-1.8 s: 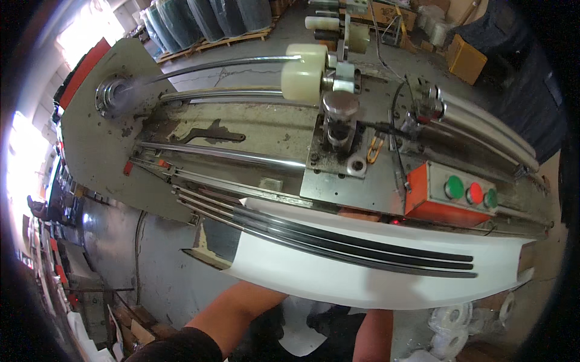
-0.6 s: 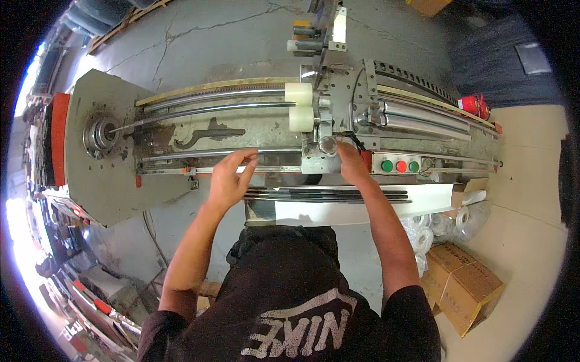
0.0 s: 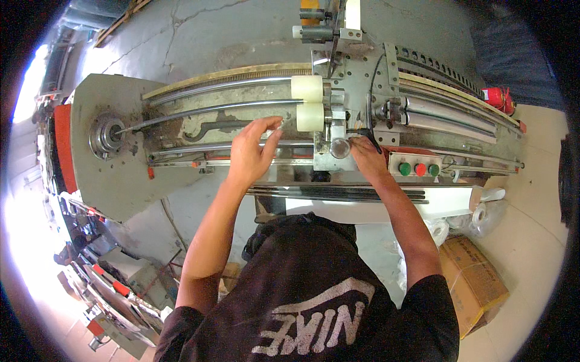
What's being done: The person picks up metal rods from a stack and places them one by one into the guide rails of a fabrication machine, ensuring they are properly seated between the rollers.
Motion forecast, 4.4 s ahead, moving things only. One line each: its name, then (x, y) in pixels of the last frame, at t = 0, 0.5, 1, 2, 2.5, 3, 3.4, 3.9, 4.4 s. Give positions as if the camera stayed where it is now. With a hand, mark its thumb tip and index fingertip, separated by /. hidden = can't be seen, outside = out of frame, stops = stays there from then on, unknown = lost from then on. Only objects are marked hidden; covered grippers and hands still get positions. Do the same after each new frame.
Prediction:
long dark metal rod: (216, 108) (216, 108) (214, 108) (216, 104) (210, 104) (206, 106) (201, 107) stops
small roll of clear tape: hidden (350, 169) (356, 180) (305, 124) (300, 110) (301, 113) (306, 83) (309, 91) (312, 114)
left hand: (278, 133)/(279, 120) (277, 102)/(279, 85) (287, 112)/(287, 72) (301, 96)/(288, 96) (301, 93)/(291, 94) (301, 95)/(298, 102) (295, 87)/(292, 92) (296, 87)/(289, 88) (296, 89)/(288, 88)
right hand: (353, 154)/(346, 144) (348, 176)/(352, 165) (353, 189)/(360, 176) (303, 122)/(313, 120) (299, 106)/(310, 107) (300, 111)/(311, 111) (318, 76)/(313, 82) (321, 83)/(315, 90) (320, 104)/(313, 111)

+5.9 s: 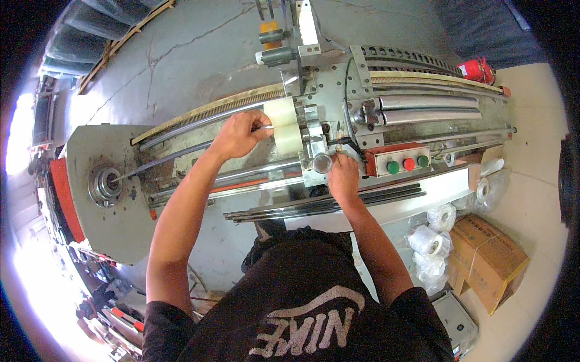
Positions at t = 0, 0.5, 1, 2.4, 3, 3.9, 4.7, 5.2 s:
long dark metal rod: (195, 148) (192, 153) (201, 141) (320, 219) (328, 220) stops
long dark metal rod: (324, 205) (324, 205) (324, 205) (324, 205) (327, 211) (352, 132) (328, 111) (341, 109)
left hand: (270, 133)/(264, 129) (269, 139)/(267, 131) (141, 172)/(136, 170) (239, 214)/(244, 216) (231, 220)/(234, 222) (223, 168)/(229, 168) (280, 296)/(280, 293) (289, 310)/(283, 308)
right hand: (330, 168)/(332, 160) (234, 159)/(232, 146) (232, 122)/(231, 134) (378, 197)/(378, 193) (297, 220)/(294, 212) (323, 147)/(319, 136) (342, 133)/(341, 115) (390, 280)/(393, 279)

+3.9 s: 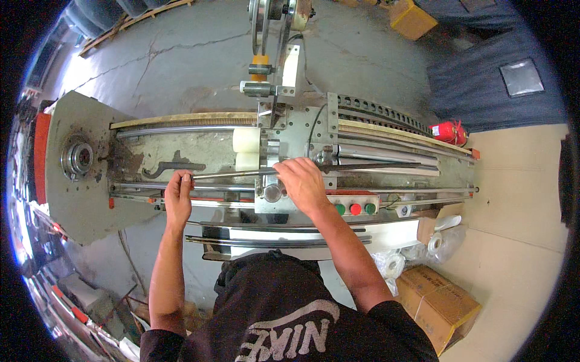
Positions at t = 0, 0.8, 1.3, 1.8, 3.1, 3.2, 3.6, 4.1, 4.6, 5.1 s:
long dark metal rod: (308, 169) (292, 147) (304, 147) (304, 147) (304, 147) (304, 147) (304, 147) (310, 158) (304, 168) (298, 177)
left hand: (187, 175)/(192, 177) (215, 308)/(216, 306) (223, 324)/(217, 321) (215, 323)/(214, 321) (217, 316)/(217, 312) (216, 309)/(212, 307) (204, 298)/(206, 294) (226, 120)/(224, 114) (252, 120)/(251, 109) (230, 144)/(234, 144)
right hand: (279, 177)/(277, 167) (298, 168)/(301, 152) (327, 314)/(330, 314) (312, 314)/(313, 314) (329, 307)/(330, 305) (330, 308)/(327, 304) (326, 259)/(322, 255) (289, 165)/(289, 150) (287, 165)/(286, 153) (289, 175)/(287, 162)

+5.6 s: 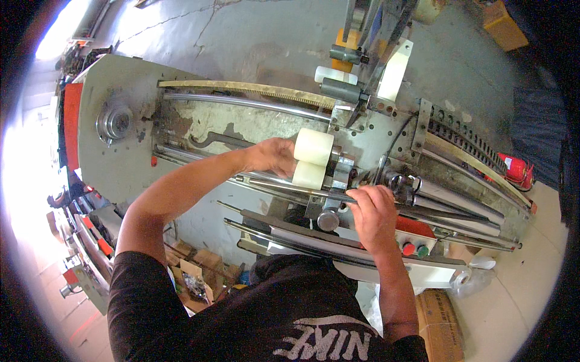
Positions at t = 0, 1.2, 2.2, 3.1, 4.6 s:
long dark metal rod: (362, 201) (363, 185) (365, 188) (365, 182) (374, 162)
narrow strip of clear film: (305, 125) (323, 122) (325, 120) (325, 120) hidden
left hand: (298, 168)/(303, 160) (304, 183)/(298, 165) (298, 185)/(309, 140) (301, 200)/(309, 157) (303, 177)/(315, 148)
right hand: (351, 206)/(351, 192) (353, 191)/(356, 181) (345, 194)/(349, 182) (355, 184)/(357, 178) (327, 265)/(329, 253)

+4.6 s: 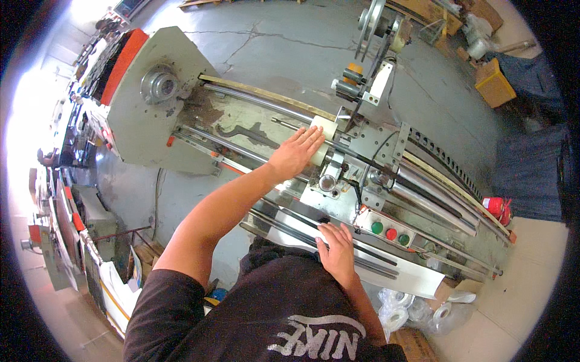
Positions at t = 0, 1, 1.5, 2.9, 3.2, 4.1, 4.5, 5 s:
long dark metal rod: (364, 160) (320, 137) (298, 131) (291, 123) (288, 124) (283, 121) (276, 119) (279, 124)
left hand: (309, 161)/(323, 135) (258, 136)/(269, 112) (229, 127)/(237, 102) (224, 113)/(230, 94) (226, 117)/(231, 98) (223, 114)/(227, 95) (228, 117)/(234, 100) (222, 116)/(229, 97)
right hand: (320, 240)/(323, 228) (272, 218)/(277, 205) (271, 185)/(285, 166) (312, 150)/(330, 127) (311, 150)/(326, 127) (304, 152)/(321, 128) (295, 143)/(311, 128) (316, 134)/(298, 125)

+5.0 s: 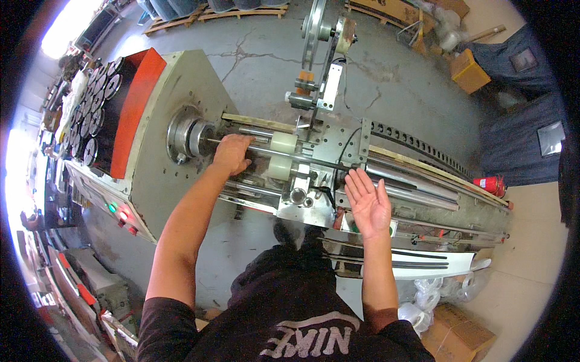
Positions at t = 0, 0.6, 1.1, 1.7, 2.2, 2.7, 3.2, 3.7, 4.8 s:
long dark metal rod: (317, 162) (309, 159) (304, 158) (287, 154) (282, 152) (277, 151) (267, 149) (262, 147) (268, 149)
left hand: (248, 161)/(251, 138) (263, 164)/(267, 148) (239, 160)/(244, 139) (267, 165)/(270, 147) (228, 154)/(230, 136) (268, 170)/(273, 147) (226, 153)/(229, 135) (213, 150)/(216, 133) (274, 163)/(276, 146)
right hand: (382, 180)/(358, 170) (382, 185)/(350, 169) (323, 187)/(339, 172) (302, 180)/(323, 161) (301, 174)/(318, 156) (304, 175)/(319, 156) (308, 174)/(324, 157) (308, 173)/(323, 157) (305, 175)/(317, 155)

